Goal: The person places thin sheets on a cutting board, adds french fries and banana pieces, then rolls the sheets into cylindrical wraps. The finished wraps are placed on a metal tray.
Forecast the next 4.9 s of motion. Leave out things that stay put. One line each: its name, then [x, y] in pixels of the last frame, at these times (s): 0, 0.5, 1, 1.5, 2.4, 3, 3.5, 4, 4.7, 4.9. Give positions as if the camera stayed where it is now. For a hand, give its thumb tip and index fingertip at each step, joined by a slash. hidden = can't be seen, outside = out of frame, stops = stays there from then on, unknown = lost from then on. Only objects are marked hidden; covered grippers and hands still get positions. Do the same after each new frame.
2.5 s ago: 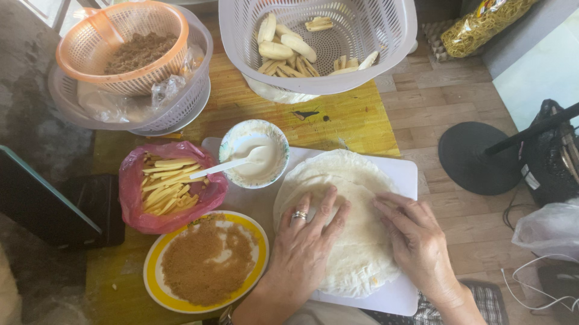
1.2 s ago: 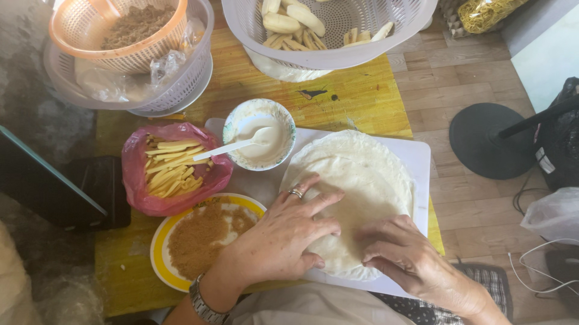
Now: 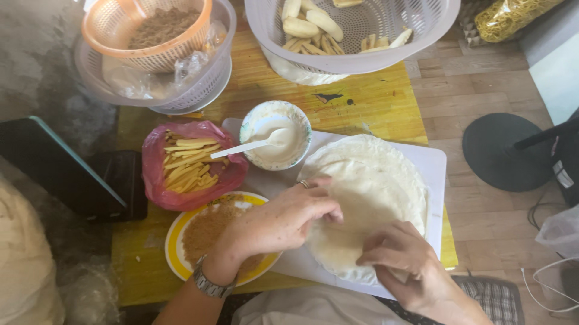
left hand: [312, 220]/[335, 222] [338, 216]/[354, 190] [357, 187]/[356, 179] [350, 180]/[357, 176] [372, 198]/[366, 195] [373, 191]/[368, 189] [367, 188]/[366, 193] [356, 200]/[360, 206] [312, 232]/[333, 222] [304, 234]/[326, 227]
right hand: [376, 270]/[363, 262] [392, 158]/[392, 134] [378, 169]/[376, 158] [371, 208]/[372, 179] [380, 174]/[370, 175] [379, 185]/[370, 181] [375, 188]/[370, 187] [389, 155]/[389, 151] [408, 185]/[373, 156] [380, 204]/[369, 180]

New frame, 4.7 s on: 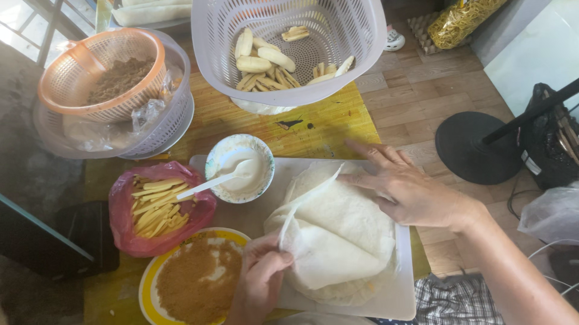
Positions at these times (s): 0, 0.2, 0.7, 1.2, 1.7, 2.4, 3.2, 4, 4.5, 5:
thin round white wrapper sheet: [327, 233] [325, 233] [274, 265] [236, 305] [317, 275] [350, 201] [360, 224] [335, 248] [342, 249] [340, 250]
left hand: [287, 258]/[307, 245] [280, 261]/[301, 251] [222, 298]/[262, 252] [179, 315]/[213, 273] [293, 285]/[313, 260] [308, 202]/[300, 161] [323, 213]/[331, 160] [314, 206]/[319, 186] [297, 231]/[295, 213] [295, 247]/[291, 213]
right hand: [372, 199]/[336, 176] [350, 220]/[335, 199] [300, 255]/[279, 217] [298, 263]/[276, 212] [425, 226]/[359, 214] [384, 198]/[385, 187] [388, 224]/[373, 199] [375, 244]/[381, 209] [385, 236]/[377, 212] [372, 224]/[373, 210]

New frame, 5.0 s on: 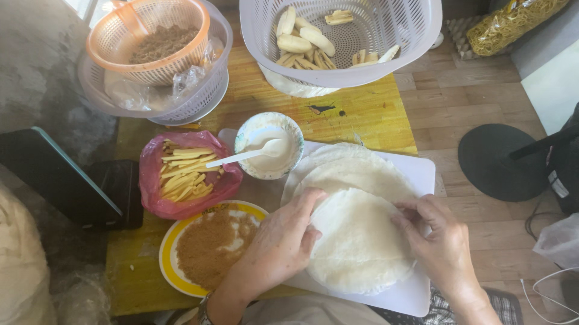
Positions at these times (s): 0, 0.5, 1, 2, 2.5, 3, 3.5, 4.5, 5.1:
thin round white wrapper sheet: [358, 240] [353, 234] [332, 219] stops
long yellow fry-like strip: hidden hidden hidden hidden hidden hidden [370, 239] [392, 232] [392, 232]
left hand: [318, 229]/[319, 196] [303, 221]/[311, 199] [306, 232]/[312, 225] [173, 189]/[171, 174] [172, 195]/[164, 172] [172, 181]/[169, 173] [355, 238]/[361, 238] [178, 193]/[193, 170] [177, 187]/[185, 174]
right hand: [396, 218]/[399, 205] [401, 239]/[380, 207] [382, 240]/[359, 216] [388, 209]/[364, 198] [398, 191]/[381, 188] [390, 201]/[378, 182] [396, 237]/[373, 197] [379, 243]/[383, 216] [396, 240]/[393, 211]

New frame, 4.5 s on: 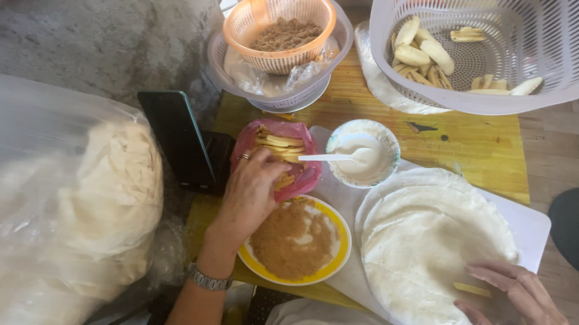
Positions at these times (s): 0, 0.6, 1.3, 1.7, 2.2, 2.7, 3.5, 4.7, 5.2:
pink plastic bag of yellow strips: [276, 159] [276, 159] [271, 158] [270, 157] [268, 155] [263, 153] [259, 153] [255, 151] [254, 155]
left hand: [268, 184]/[288, 165] [267, 178]/[277, 167] [245, 187]/[255, 171] [234, 190]/[241, 170] [238, 186]/[245, 169] [246, 190]/[255, 182] [234, 197]/[234, 183] [223, 200]/[228, 188] [216, 203]/[222, 194]
right hand: [460, 297]/[474, 269] [470, 297]/[474, 262] [468, 295]/[471, 261] [471, 264]/[468, 239] [296, 226]/[268, 188] [299, 207]/[278, 177] [302, 205]/[275, 187] [248, 178]/[260, 170] [278, 166]/[266, 150]

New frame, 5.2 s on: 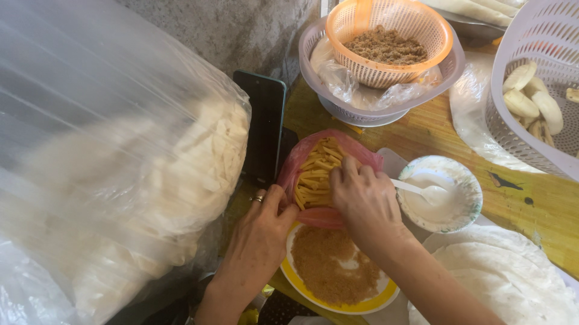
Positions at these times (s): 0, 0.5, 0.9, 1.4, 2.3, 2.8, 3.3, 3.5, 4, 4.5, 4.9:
short yellow fry-like strip: hidden hidden hidden hidden hidden [341, 203] outside outside outside stops
left hand: [281, 223]/[289, 215] [292, 205]/[296, 206] [288, 196]/[283, 191] [287, 200]/[289, 182] [298, 182]/[291, 188] [344, 215]/[338, 208] outside outside [433, 308]/[444, 296] [305, 190]/[302, 158] [312, 143]/[310, 129]
right hand: [351, 199]/[343, 179] [305, 209]/[304, 178] [308, 210]/[301, 170] [327, 194]/[314, 181] [466, 302]/[473, 292] outside outside outside outside/[506, 322] [352, 177]/[334, 146] [356, 146]/[353, 137]

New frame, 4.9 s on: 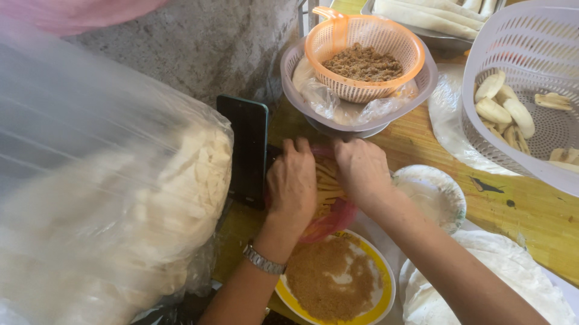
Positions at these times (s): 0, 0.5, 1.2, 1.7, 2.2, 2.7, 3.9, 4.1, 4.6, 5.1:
pink plastic bag of yellow strips: [323, 191] [332, 187] [331, 178] [332, 177] [332, 175] [327, 175] [331, 179] [327, 175] [321, 175] [323, 176]
left hand: [302, 160]/[299, 147] [313, 154]/[309, 133] [308, 149]/[309, 135] [305, 197]/[313, 178] [309, 151]/[316, 132] [305, 149]/[313, 136] [305, 152]/[306, 149] [305, 140]/[307, 144] [302, 141]/[305, 145] [303, 148]/[308, 146]
right hand: [345, 160]/[342, 152] [346, 161]/[341, 154] [368, 183]/[347, 156] [372, 169]/[367, 150] [369, 172]/[358, 155] [349, 161]/[347, 150] [388, 188]/[378, 172] [355, 188]/[335, 168] [343, 164]/[328, 140] [342, 161]/[334, 141]

